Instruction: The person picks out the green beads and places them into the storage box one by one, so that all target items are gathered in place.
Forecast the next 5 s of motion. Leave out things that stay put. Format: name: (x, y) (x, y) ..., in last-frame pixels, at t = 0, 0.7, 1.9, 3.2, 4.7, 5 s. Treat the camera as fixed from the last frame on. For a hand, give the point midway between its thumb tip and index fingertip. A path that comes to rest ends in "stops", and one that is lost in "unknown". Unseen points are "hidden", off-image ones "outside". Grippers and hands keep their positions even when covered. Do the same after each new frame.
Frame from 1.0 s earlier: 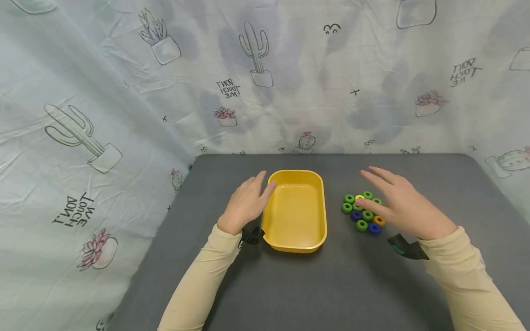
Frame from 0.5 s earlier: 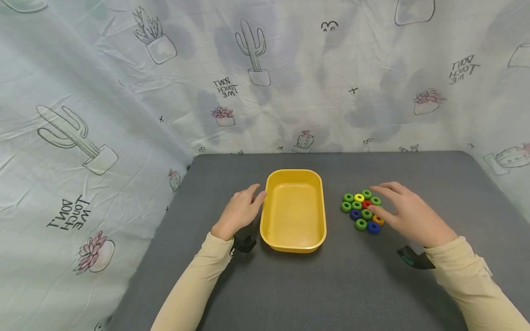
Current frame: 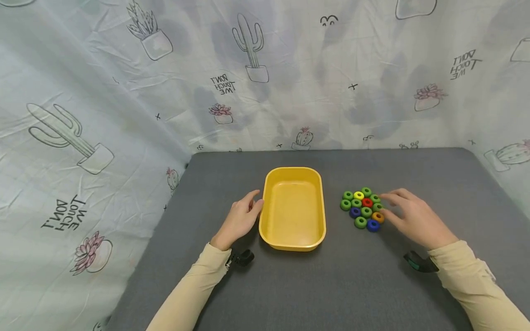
green ring bead: (378, 207) (378, 207) (384, 210) (335, 189) (277, 185) (278, 187)
right hand: (379, 207) (381, 211) (382, 214) (333, 192) (273, 187) (274, 190)

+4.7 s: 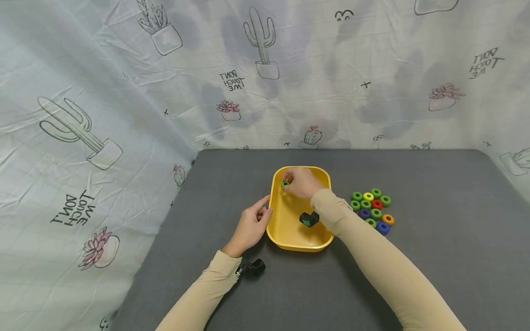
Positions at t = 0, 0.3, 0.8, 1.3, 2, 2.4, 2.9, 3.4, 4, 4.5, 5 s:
right hand: (281, 186) (281, 189) (280, 191) (280, 189) (291, 176) (308, 176) (328, 184) (342, 200) (357, 218) (362, 226) (362, 227)

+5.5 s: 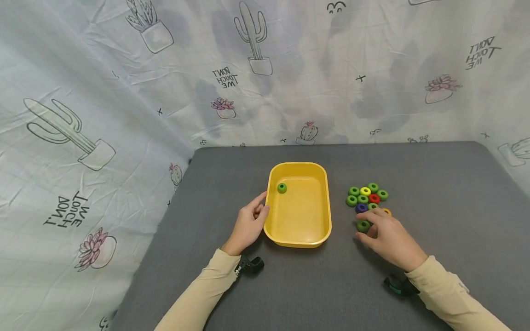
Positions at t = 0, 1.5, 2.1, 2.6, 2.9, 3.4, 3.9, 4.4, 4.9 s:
green ring bead: (363, 225) (356, 223) (346, 205) (323, 184) (307, 178) (294, 172) (290, 179) (293, 183) (292, 185)
right hand: (354, 229) (352, 227) (342, 209) (319, 189) (304, 181) (289, 175) (285, 180) (287, 185) (287, 188)

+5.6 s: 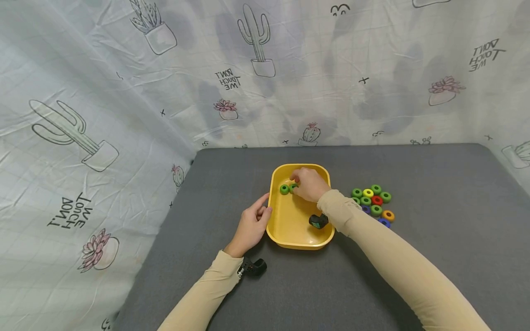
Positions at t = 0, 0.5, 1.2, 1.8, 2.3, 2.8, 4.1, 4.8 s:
right hand: (289, 185) (297, 176) (328, 186) (359, 199) (374, 206) (373, 209) (368, 216) (370, 210)

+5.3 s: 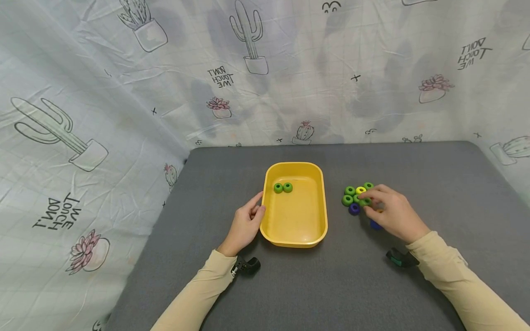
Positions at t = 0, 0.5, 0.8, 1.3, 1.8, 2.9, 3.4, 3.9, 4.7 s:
green ring bead: (364, 201) (363, 201) (359, 202) (337, 194) (305, 182) (276, 184) (276, 188) stops
right hand: (360, 205) (358, 204) (355, 205) (334, 198) (300, 186) (269, 187) (268, 192) stops

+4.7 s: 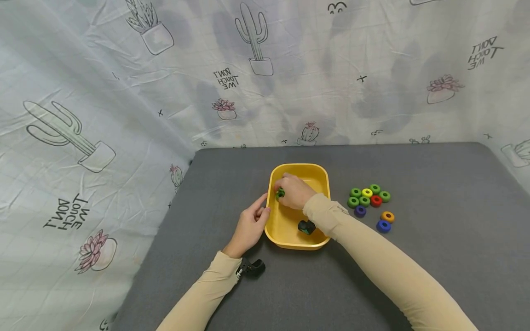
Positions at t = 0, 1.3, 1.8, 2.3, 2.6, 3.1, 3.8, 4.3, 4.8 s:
right hand: (274, 196) (280, 198) (292, 203) (319, 200) (334, 199) (359, 195) (380, 185) (384, 186) (384, 191)

